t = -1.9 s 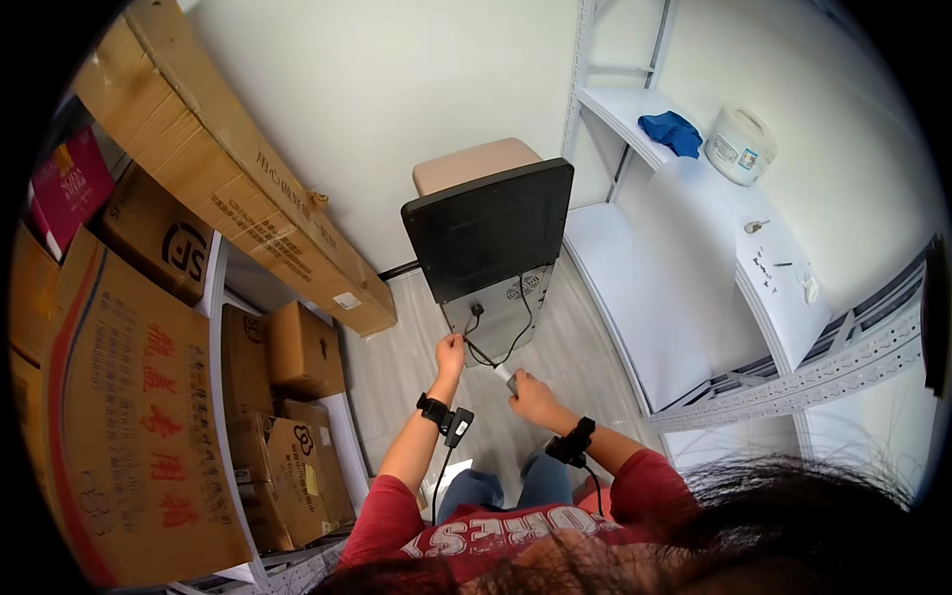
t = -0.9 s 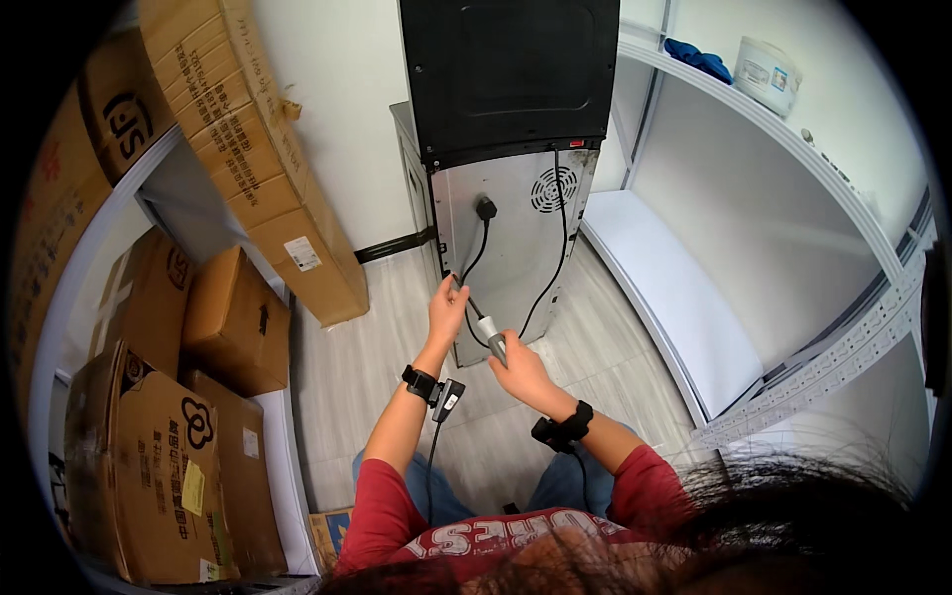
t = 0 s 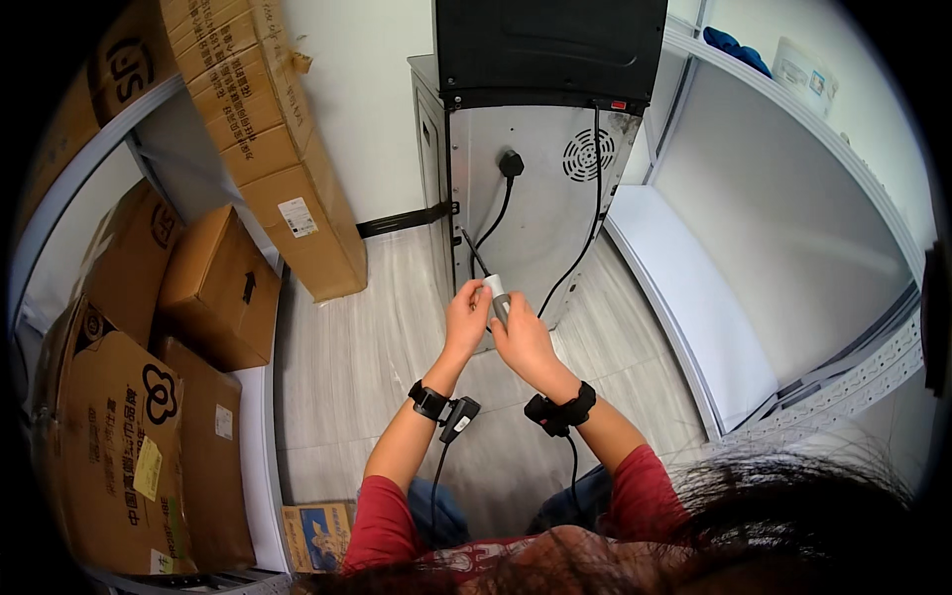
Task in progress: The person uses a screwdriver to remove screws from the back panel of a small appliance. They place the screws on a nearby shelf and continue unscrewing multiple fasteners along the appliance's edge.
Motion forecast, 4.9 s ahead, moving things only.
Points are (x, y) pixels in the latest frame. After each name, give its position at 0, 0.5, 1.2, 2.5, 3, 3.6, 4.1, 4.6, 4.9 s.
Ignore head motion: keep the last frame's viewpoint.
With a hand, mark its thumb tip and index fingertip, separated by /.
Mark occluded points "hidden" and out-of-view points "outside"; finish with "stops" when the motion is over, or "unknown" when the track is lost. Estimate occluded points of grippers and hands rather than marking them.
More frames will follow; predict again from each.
left hand: (488, 287)/(488, 286) (484, 291)/(484, 288) (488, 293)/(498, 268) (488, 296)/(500, 270) (488, 293)/(495, 269) (486, 297)/(499, 268) (477, 293)/(485, 272) (488, 295)/(499, 270) (492, 299)/(505, 274)
right hand: (496, 321)/(510, 303) (494, 321)/(508, 304) (499, 319)/(516, 297) (492, 307)/(516, 290) (502, 304)/(522, 286) (499, 312)/(515, 292) (485, 311)/(503, 290) (498, 315)/(518, 294) (496, 315)/(518, 293)

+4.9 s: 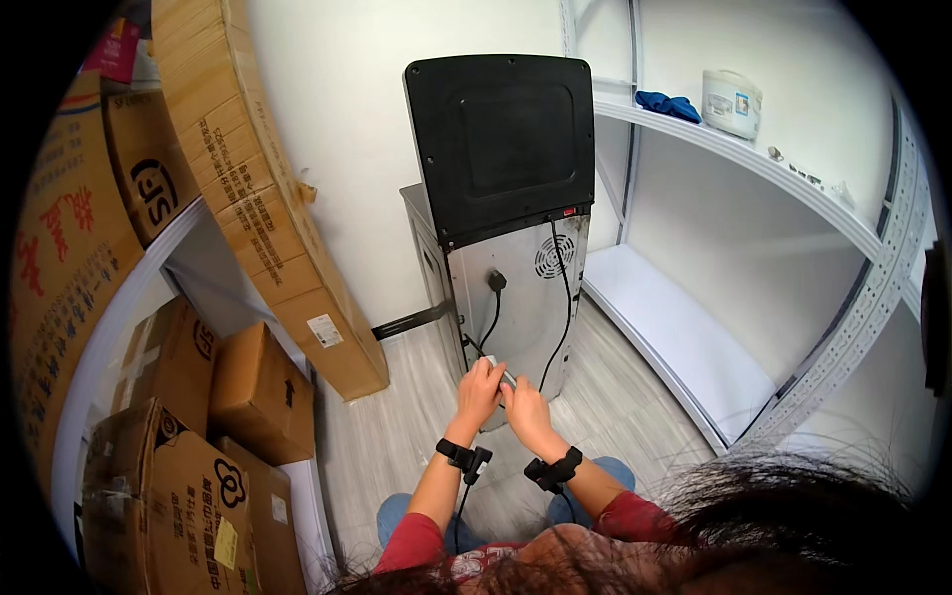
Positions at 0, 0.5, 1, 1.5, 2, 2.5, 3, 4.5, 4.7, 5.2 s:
screwdriver with grey and white handle: (492, 363) (483, 362) (490, 365) (495, 362) (491, 368) (495, 373) (510, 385) (502, 415) stops
left hand: (497, 383)/(503, 364) (490, 382)/(492, 365) (490, 380)/(492, 359) (495, 381)/(501, 362) (484, 375)/(489, 358) (492, 384)/(500, 372) (481, 394)/(482, 387) (455, 388)/(460, 387) stops
right hand: (501, 395)/(515, 376) (492, 388)/(507, 379) (503, 393)/(514, 380) (505, 392)/(517, 377) (501, 392)/(513, 381) (511, 389)/(520, 401) (515, 415)/(525, 398) (521, 437)/(520, 420) stops

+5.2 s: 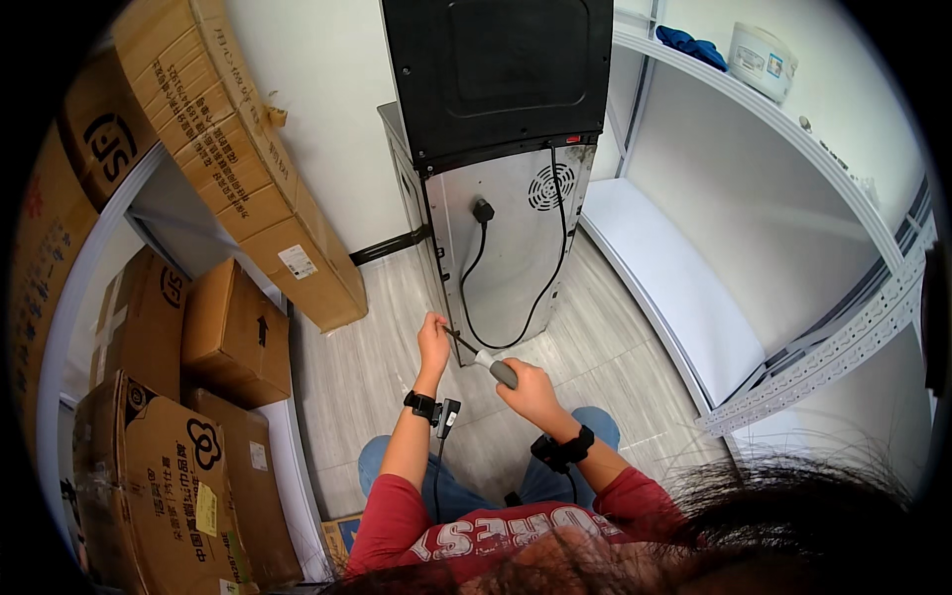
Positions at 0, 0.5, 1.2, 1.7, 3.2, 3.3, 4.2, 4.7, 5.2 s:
screwdriver with grey and white handle: (483, 358) (486, 356) (489, 356) (489, 355) (478, 336) (479, 335) (476, 339) (486, 337) (488, 338)
left hand: (437, 321)/(443, 322) (438, 319)/(444, 320) (443, 320)/(449, 321) (447, 320)/(453, 315) (476, 342)/(476, 318) (474, 341)/(477, 317) (480, 342)/(483, 327) (485, 346)/(489, 329) (488, 347)/(491, 330)
right hand: (502, 384)/(503, 367) (503, 382)/(504, 365) (507, 382)/(507, 366) (507, 381)/(507, 366) (482, 352)/(495, 337) (482, 351)/(495, 337) (479, 357)/(491, 344) (492, 353)/(503, 349) (494, 354)/(504, 351)

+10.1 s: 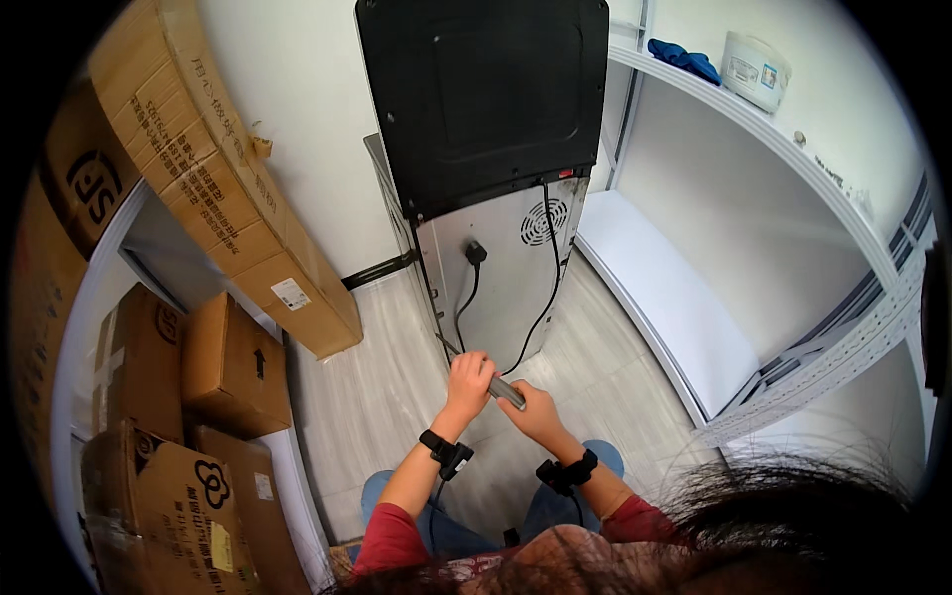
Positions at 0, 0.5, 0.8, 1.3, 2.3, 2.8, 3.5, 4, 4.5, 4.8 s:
screwdriver with grey and white handle: (491, 382) (495, 377) (480, 369) (473, 365) (492, 367) (720, 308) (863, 207) (850, 207) (831, 192) (829, 194)
left hand: (496, 371)/(489, 365) (446, 355)/(421, 335) (454, 337)/(429, 319) (444, 339)/(431, 320) (450, 353)/(437, 344) (630, 244)/(623, 235) (829, 167)/(828, 158) (819, 193)/(823, 189) (806, 184)/(805, 172) (803, 183)/(806, 174)
right hand: (498, 398)/(509, 391) (479, 383)/(487, 368) (459, 364)/(469, 348) (451, 353)/(460, 338) (474, 362)/(484, 340) (688, 313)/(701, 303) (857, 217)/(862, 221) (843, 214)/(850, 216) (828, 204)/(837, 205) (828, 207)/(835, 204)

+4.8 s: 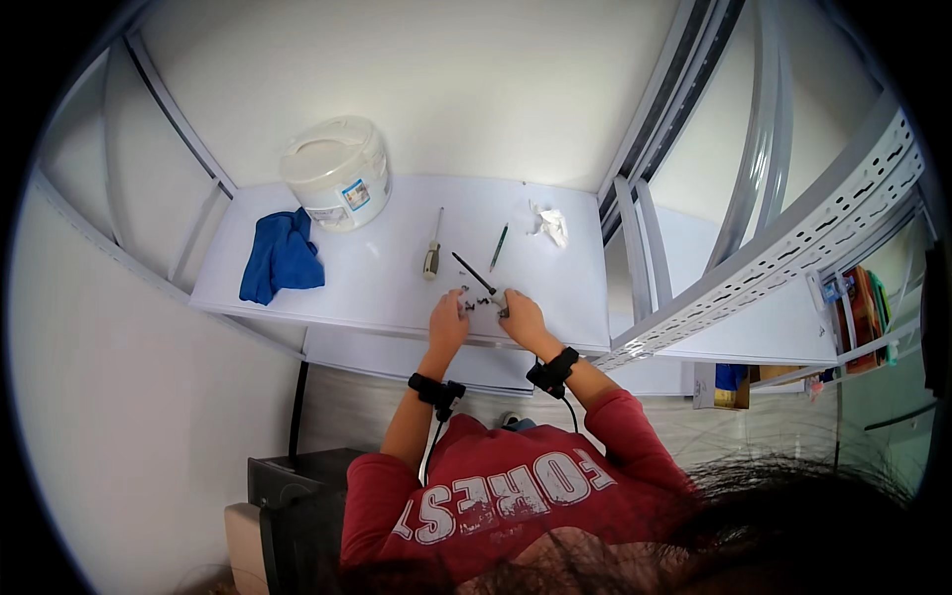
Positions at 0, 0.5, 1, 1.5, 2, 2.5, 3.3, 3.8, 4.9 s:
screwdriver with grey and white handle: (495, 293) (487, 293) (489, 296) (490, 292) (492, 292) (492, 280) (510, 279) (491, 291) (493, 272)
left hand: (462, 314)/(461, 294) (457, 317)/(457, 301) (476, 319)/(477, 305) (479, 314)/(480, 300) (482, 313)/(483, 296) (511, 302)/(504, 294) (472, 300)/(471, 298) (466, 294)/(463, 290) (489, 299)/(486, 294)
right hand: (500, 317)/(507, 302) (498, 310)/(501, 301) (501, 315)/(502, 306) (503, 315)/(503, 307) (501, 314)/(505, 305) (500, 300)/(506, 290) (518, 300)/(523, 292) (500, 315)/(506, 305) (488, 294)/(499, 286)

